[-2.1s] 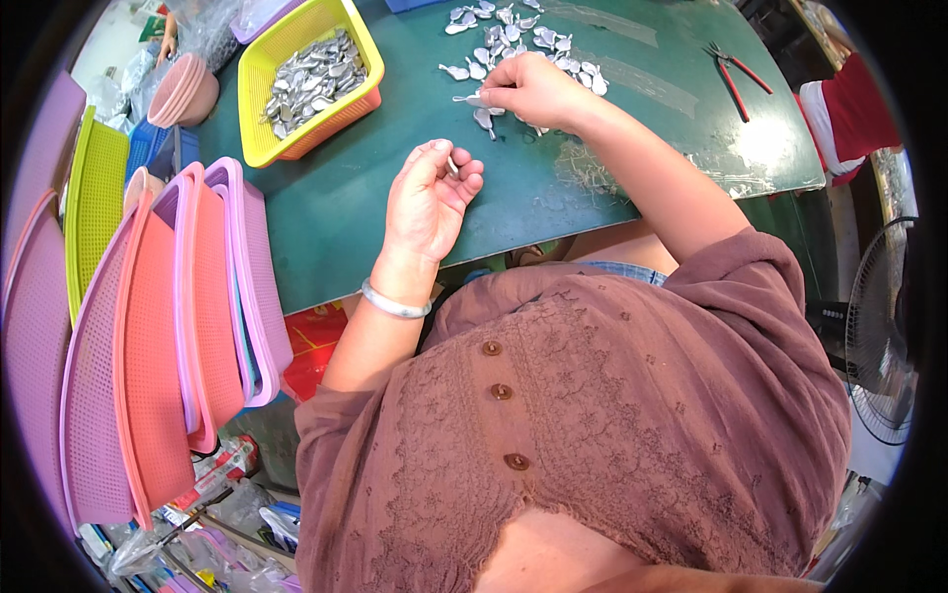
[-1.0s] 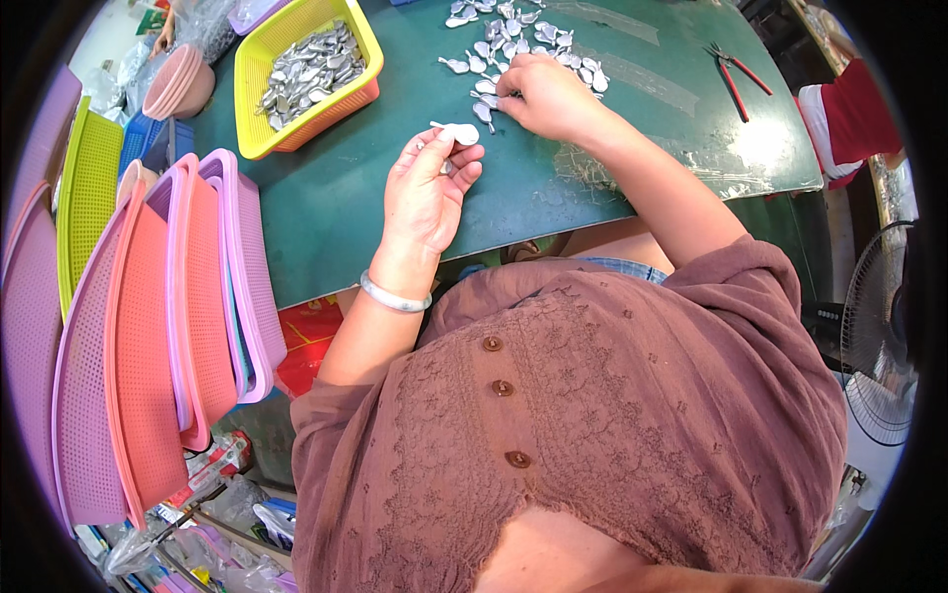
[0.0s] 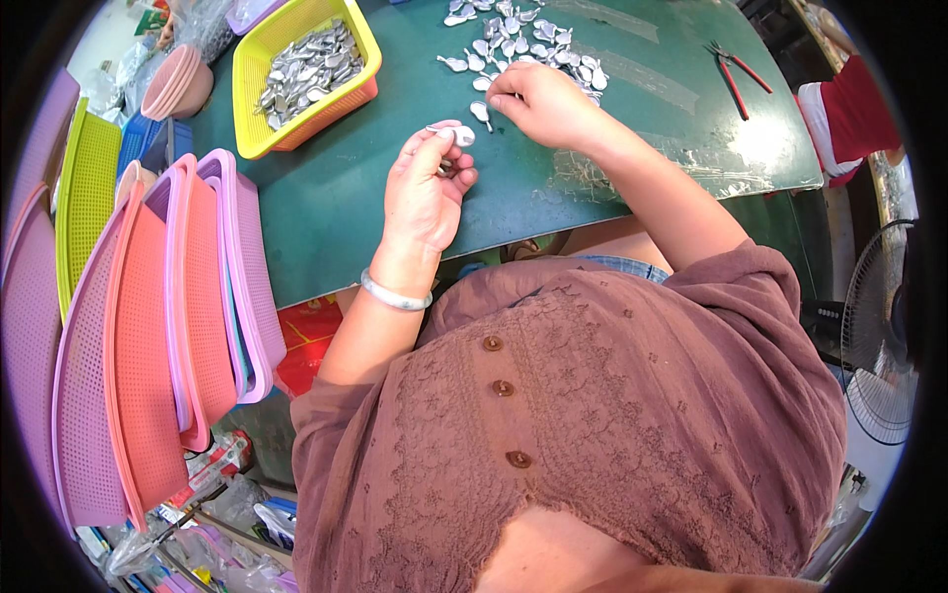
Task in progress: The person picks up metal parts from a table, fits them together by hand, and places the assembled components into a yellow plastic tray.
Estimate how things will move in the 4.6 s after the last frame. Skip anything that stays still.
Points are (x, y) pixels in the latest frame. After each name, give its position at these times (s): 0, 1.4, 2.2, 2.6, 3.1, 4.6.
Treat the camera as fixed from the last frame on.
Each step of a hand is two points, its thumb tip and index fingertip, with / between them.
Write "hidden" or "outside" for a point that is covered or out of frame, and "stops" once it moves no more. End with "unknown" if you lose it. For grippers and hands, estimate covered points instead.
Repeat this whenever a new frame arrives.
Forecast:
handful of silver metal parts: (446, 168) (449, 163) (461, 167) (456, 168) (465, 184) (475, 180)
silver teardrop metal part: (481, 85) (481, 85) (475, 117) (458, 147) hidden hidden
left hand: (444, 132)/(452, 128) (433, 137)/(448, 137) (454, 125)/(460, 123) (442, 136)/(452, 134) (467, 142)/(470, 131) (472, 132)/(483, 130)
right hand: (487, 110)/(493, 105) (499, 109)/(493, 84) (484, 113)/(479, 118) (532, 113)/(543, 103) (528, 115)/(527, 117) (516, 115)/(516, 121)

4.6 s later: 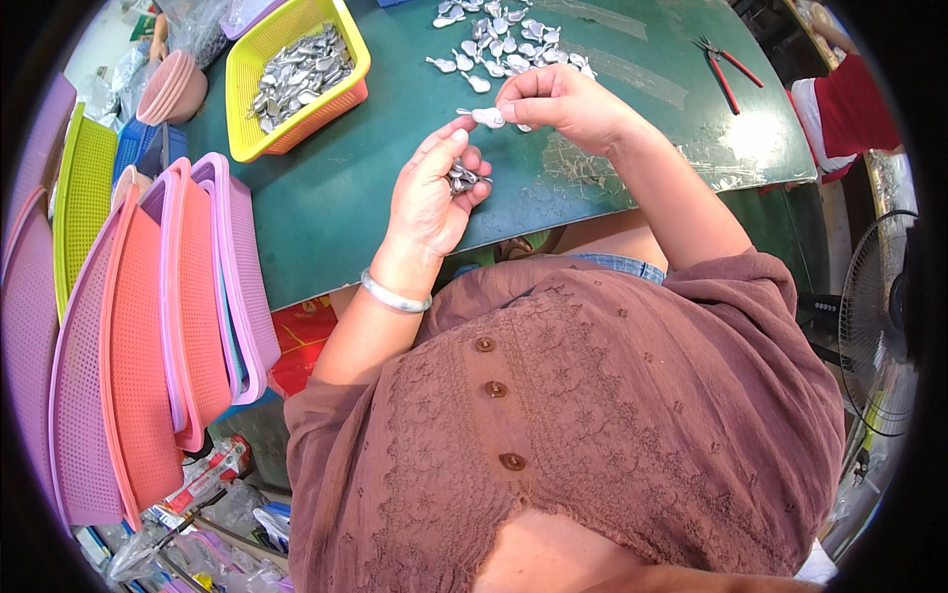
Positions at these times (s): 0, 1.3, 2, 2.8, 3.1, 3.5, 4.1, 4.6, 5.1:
handful of silver metal parts: (464, 179) (481, 181) (471, 182) (476, 179) (469, 178) (469, 187) (474, 179) (433, 160) (282, 66)
silver teardrop metal part: hidden hidden (536, 96) (485, 147) (469, 160) hidden hidden hidden hidden
silver teardrop metal part: hidden hidden (510, 95) (510, 95) (510, 95) (509, 94) (487, 135) (433, 140) hidden
left hand: (459, 132)/(471, 130) (482, 135)/(488, 132) (461, 140)/(472, 152) (458, 133)/(486, 137) (454, 137)/(474, 141) (466, 148)/(470, 144) (462, 133)/(475, 130) (413, 125)/(429, 133) (295, 59)/(271, 49)
right hand: (503, 114)/(503, 120) (514, 132)/(510, 138) (546, 98)/(541, 87) (509, 147)/(497, 132) (522, 107)/(523, 95) (507, 97)/(524, 89) (496, 125)/(493, 130) (549, 98)/(542, 93) (557, 77)/(560, 58)

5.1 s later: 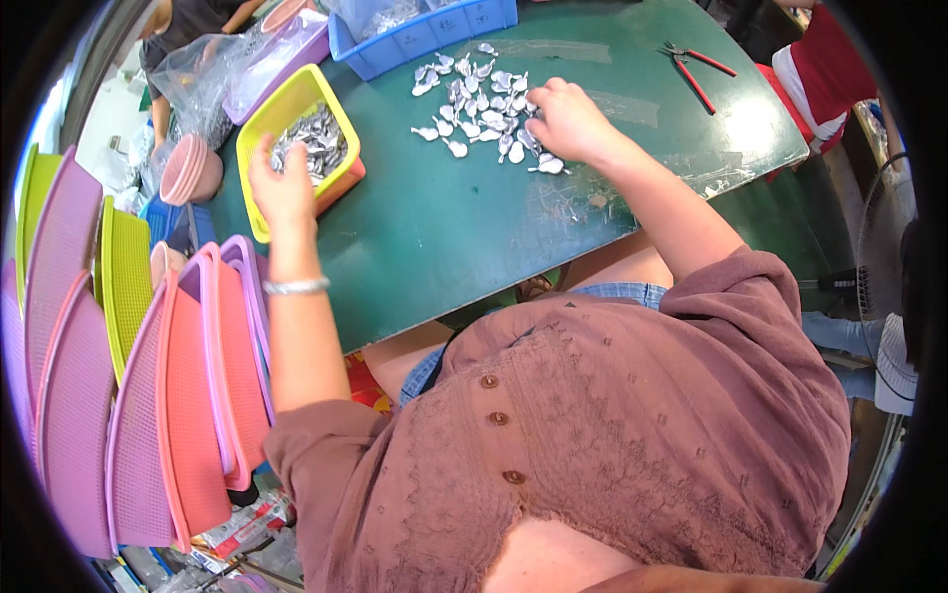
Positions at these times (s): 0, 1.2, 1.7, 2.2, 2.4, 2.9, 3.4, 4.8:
pile of silver metal parts: (481, 108) (466, 147) (461, 178) (435, 190) (424, 210) stops
silver teardrop metal part: hidden hidden hidden hidden hidden hidden (448, 201) (440, 236)
left hand: (294, 148)/(271, 139) (457, 265)/(447, 243) unknown
right hand: (531, 123)/(532, 102) (427, 120)/(412, 103) (487, 142)/(470, 103) (477, 203)/(467, 154) (471, 155)/(457, 136) (471, 153)/(465, 144) (449, 202)/(453, 204) (485, 221)/(461, 203)

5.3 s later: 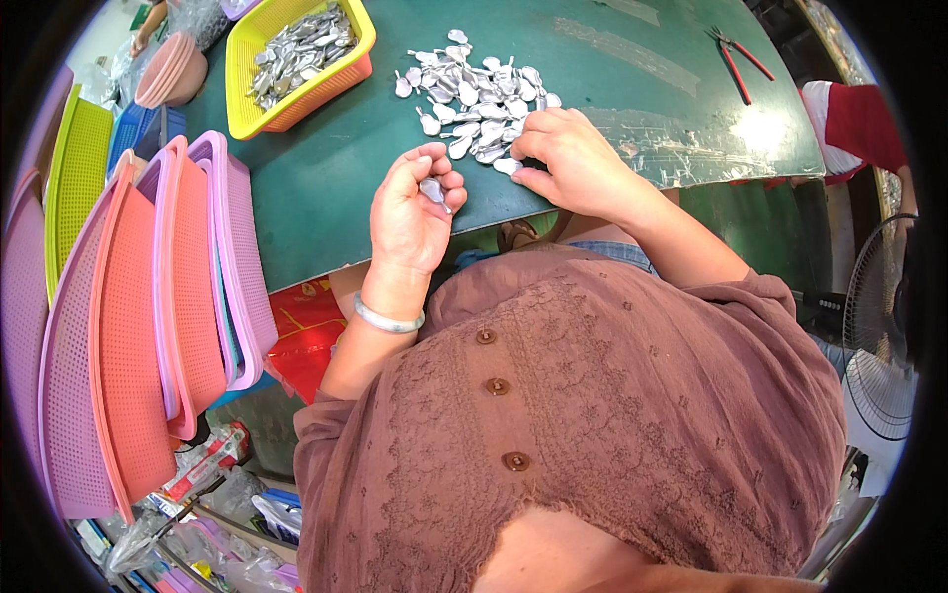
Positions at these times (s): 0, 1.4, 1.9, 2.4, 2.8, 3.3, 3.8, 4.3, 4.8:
silver teardrop metal part: (507, 166) (444, 185) hidden hidden hidden hidden hidden hidden hidden
silver teardrop metal part: hidden (485, 161) (478, 158) (471, 167) (454, 177) (451, 189) hidden hidden hidden
left hand: (426, 161)/(438, 149) (422, 152)/(448, 158) (426, 160)/(442, 158) (452, 164)/(462, 150) (435, 165)/(450, 157) (445, 177)/(444, 165) (443, 169)/(451, 162) (445, 161)/(460, 157) (440, 168)/(445, 159)
right hand: (524, 177)/(526, 159) (508, 158)/(503, 148) (509, 157)/(512, 150) (506, 173)/(504, 162) (515, 142)/(509, 127) (506, 147)/(508, 136) (503, 149)/(497, 136) (501, 158)/(495, 140) (503, 148)/(501, 137)

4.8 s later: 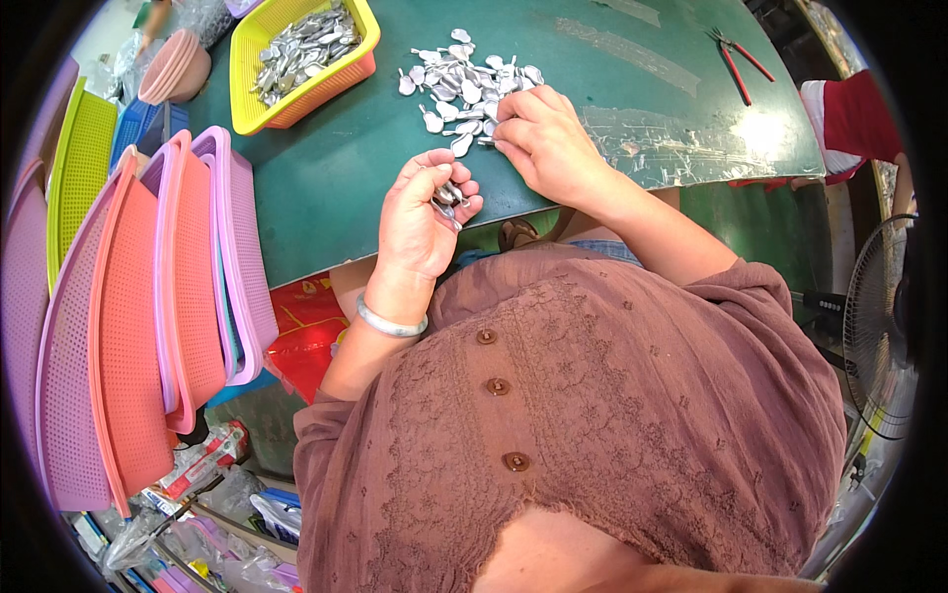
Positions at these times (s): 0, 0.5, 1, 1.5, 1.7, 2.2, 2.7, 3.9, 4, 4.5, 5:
handful of silver metal parts: (447, 200) (460, 201) (459, 198) (481, 197) (471, 194) (463, 197) (475, 194) (470, 198) (475, 201) (471, 200) (466, 197)
silver teardrop metal part: (487, 138) (478, 157) hidden hidden hidden hidden hidden hidden hidden hidden hidden
silver teardrop metal part: hidden hidden (515, 128) (502, 150) (485, 152) hidden hidden hidden hidden hidden hidden
silver teardrop metal part: hidden hidden hidden hidden hidden hidden hidden (554, 132) (539, 137) (491, 153) (484, 163)
left hand: (443, 164)/(448, 156) (455, 155)/(463, 155) (454, 162)/(463, 152) (482, 148)/(489, 144) (460, 147)/(474, 150) (456, 153)/(464, 150) (464, 143)/(476, 140) (468, 155)/(479, 148) (476, 154)/(486, 148) (468, 153)/(479, 149) (464, 162)/(474, 145)
right hand: (505, 145)/(503, 135) (514, 127)/(506, 127) (531, 134)/(527, 123) (511, 139)/(508, 146) (517, 123)/(516, 116) (511, 116)/(511, 108) (507, 133)/(503, 137) (566, 142)/(565, 122) (552, 147)/(554, 127) (511, 168)/(505, 150) (550, 125)/(539, 117)

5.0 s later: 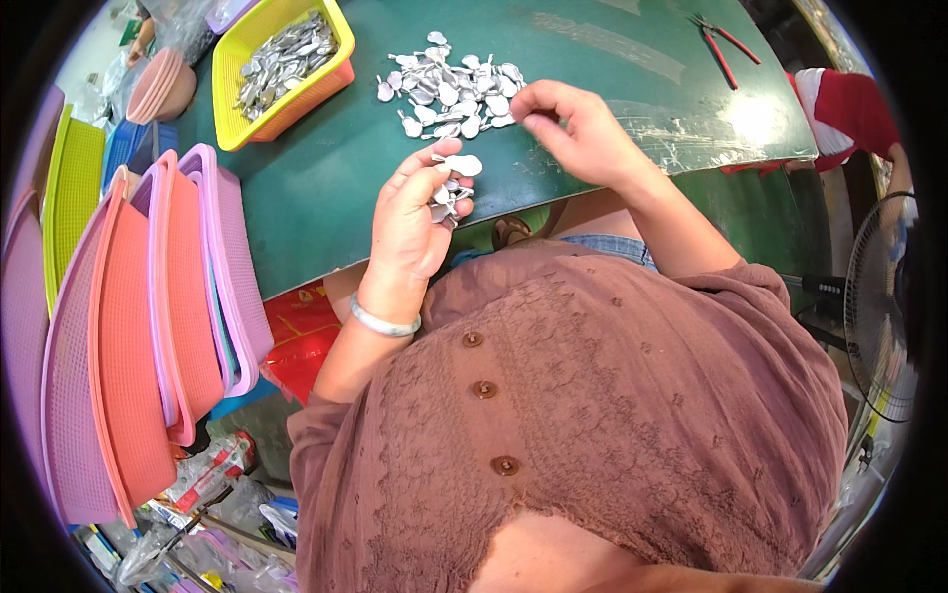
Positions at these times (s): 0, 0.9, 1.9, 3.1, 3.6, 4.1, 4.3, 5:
handful of silver metal parts: (447, 200) (513, 192) (270, 74) hidden hidden hidden hidden hidden
silver teardrop metal part: hidden hidden hidden (417, 132) (422, 118) (425, 139) (414, 149) (404, 194)
left hand: (443, 165)/(453, 147) (516, 197)/(512, 182) (254, 48)/(262, 45) (416, 141)/(401, 134) (411, 135)/(416, 129) (403, 136)/(420, 119) (386, 145)/(413, 129) (399, 158)/(410, 151)
right hand: (529, 122)/(518, 114) (555, 118)/(546, 115) (537, 97)/(530, 85) (474, 111)/(458, 99) (445, 122)/(436, 117) (448, 138)/(442, 129) (461, 120)/(453, 111) (458, 127)/(460, 127)

